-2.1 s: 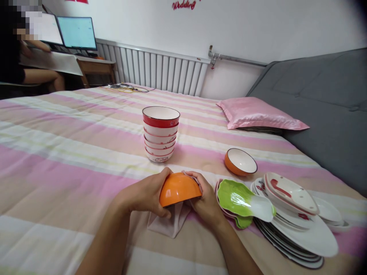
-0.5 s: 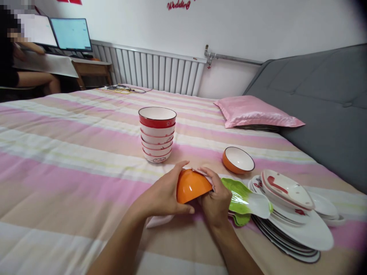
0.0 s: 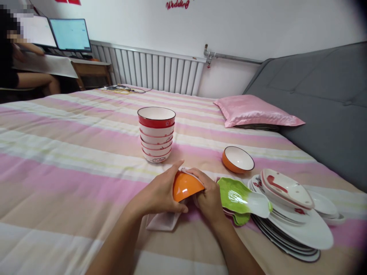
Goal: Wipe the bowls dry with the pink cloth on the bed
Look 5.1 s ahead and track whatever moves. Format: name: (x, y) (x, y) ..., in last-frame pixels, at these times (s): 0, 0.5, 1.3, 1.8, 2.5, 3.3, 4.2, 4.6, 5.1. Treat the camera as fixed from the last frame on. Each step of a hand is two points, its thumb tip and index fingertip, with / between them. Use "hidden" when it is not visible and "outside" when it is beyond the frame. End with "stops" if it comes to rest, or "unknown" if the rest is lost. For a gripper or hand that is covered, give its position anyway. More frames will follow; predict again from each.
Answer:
orange bowl with white interior: (187, 187) (178, 188) (181, 188) (182, 189) (175, 188) (173, 188) (172, 184) (171, 184) (185, 188)
pink cloth: (165, 220) (170, 216) (165, 220) (166, 220) (169, 217) (173, 214) (205, 183) (202, 182) (186, 191)
left hand: (186, 210)/(184, 161) (169, 214)/(174, 170) (186, 211)/(184, 160) (182, 213)/(184, 161) (168, 211)/(172, 168) (174, 185)/(172, 165) (168, 165)/(169, 169) (170, 164)/(171, 174) (185, 169)/(185, 173)
right hand: (194, 185)/(185, 171) (191, 190)/(182, 173) (200, 195)/(186, 172) (193, 190)/(181, 174) (189, 192)/(180, 176) (191, 189)/(186, 174) (227, 170)/(220, 170) (214, 176)/(210, 177) (188, 189)/(188, 167)

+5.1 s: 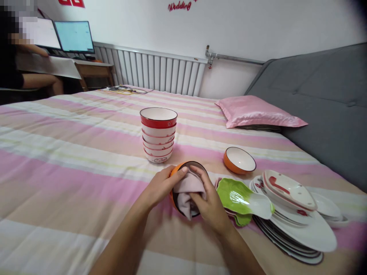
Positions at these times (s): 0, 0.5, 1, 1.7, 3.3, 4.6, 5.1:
orange bowl with white interior: (187, 188) (189, 184) (190, 184) (190, 183) (184, 180) (107, 167) (153, 175)
pink cloth: (188, 191) (185, 192) (186, 193) (188, 193) (217, 200) (175, 226) (179, 233)
left hand: (187, 169)/(187, 173) (186, 169)/(185, 167) (187, 167)/(186, 169) (187, 168)/(186, 164) (179, 163)/(179, 163) (76, 148)/(83, 146) (145, 153)/(150, 157)
right hand: (190, 188)/(189, 167) (189, 202)/(178, 175) (191, 201)/(176, 178) (181, 200)/(174, 180) (229, 179)/(219, 167) (187, 188)/(181, 181) (185, 196)/(184, 188)

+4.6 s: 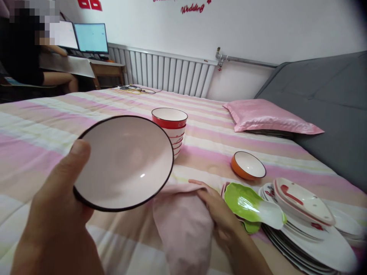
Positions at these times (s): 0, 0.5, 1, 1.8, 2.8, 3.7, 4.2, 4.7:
orange bowl with white interior: (123, 163) (165, 173) (169, 175) (174, 177) (182, 175) (181, 178) (177, 181) (178, 187)
pink cloth: (183, 225) (185, 233) (185, 237) (189, 229) (179, 189) (192, 184) stops
left hand: (99, 143)/(102, 141) (159, 151)/(161, 155) unknown
right hand: (197, 189)/(189, 181) (193, 196)/(191, 188) (181, 194)/(178, 195) (211, 209)/(212, 210) (189, 191)/(189, 178) (170, 211)/(169, 190) (176, 204)/(171, 201) (179, 219)/(175, 216)

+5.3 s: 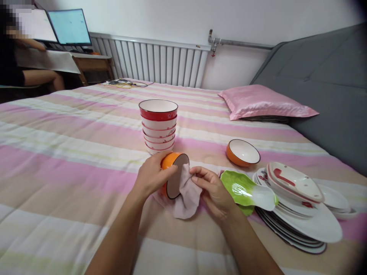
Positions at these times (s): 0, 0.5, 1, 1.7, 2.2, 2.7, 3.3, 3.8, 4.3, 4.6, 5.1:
pink cloth: (186, 195) (177, 198) (182, 192) (188, 181) (189, 180) stops
right hand: (192, 179)/(191, 171) (177, 191)/(178, 175) (170, 192)/(165, 187) (176, 194)/(164, 193) (176, 192)/(165, 190) stops

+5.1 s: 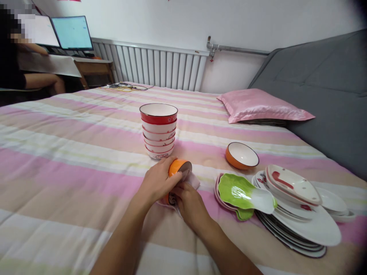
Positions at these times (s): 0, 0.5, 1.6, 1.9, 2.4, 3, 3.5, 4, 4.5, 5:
right hand: (177, 196)/(166, 193) (177, 196)/(166, 192) (177, 193)/(169, 182) (173, 193)/(164, 181) (175, 194)/(165, 184) stops

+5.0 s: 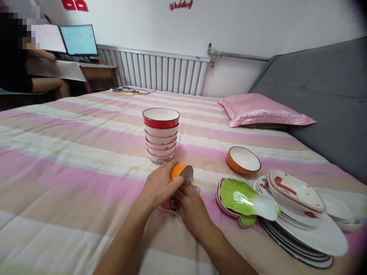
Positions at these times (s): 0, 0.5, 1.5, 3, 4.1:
pink cloth: (191, 186) (191, 186) (191, 185) (190, 187) (176, 207)

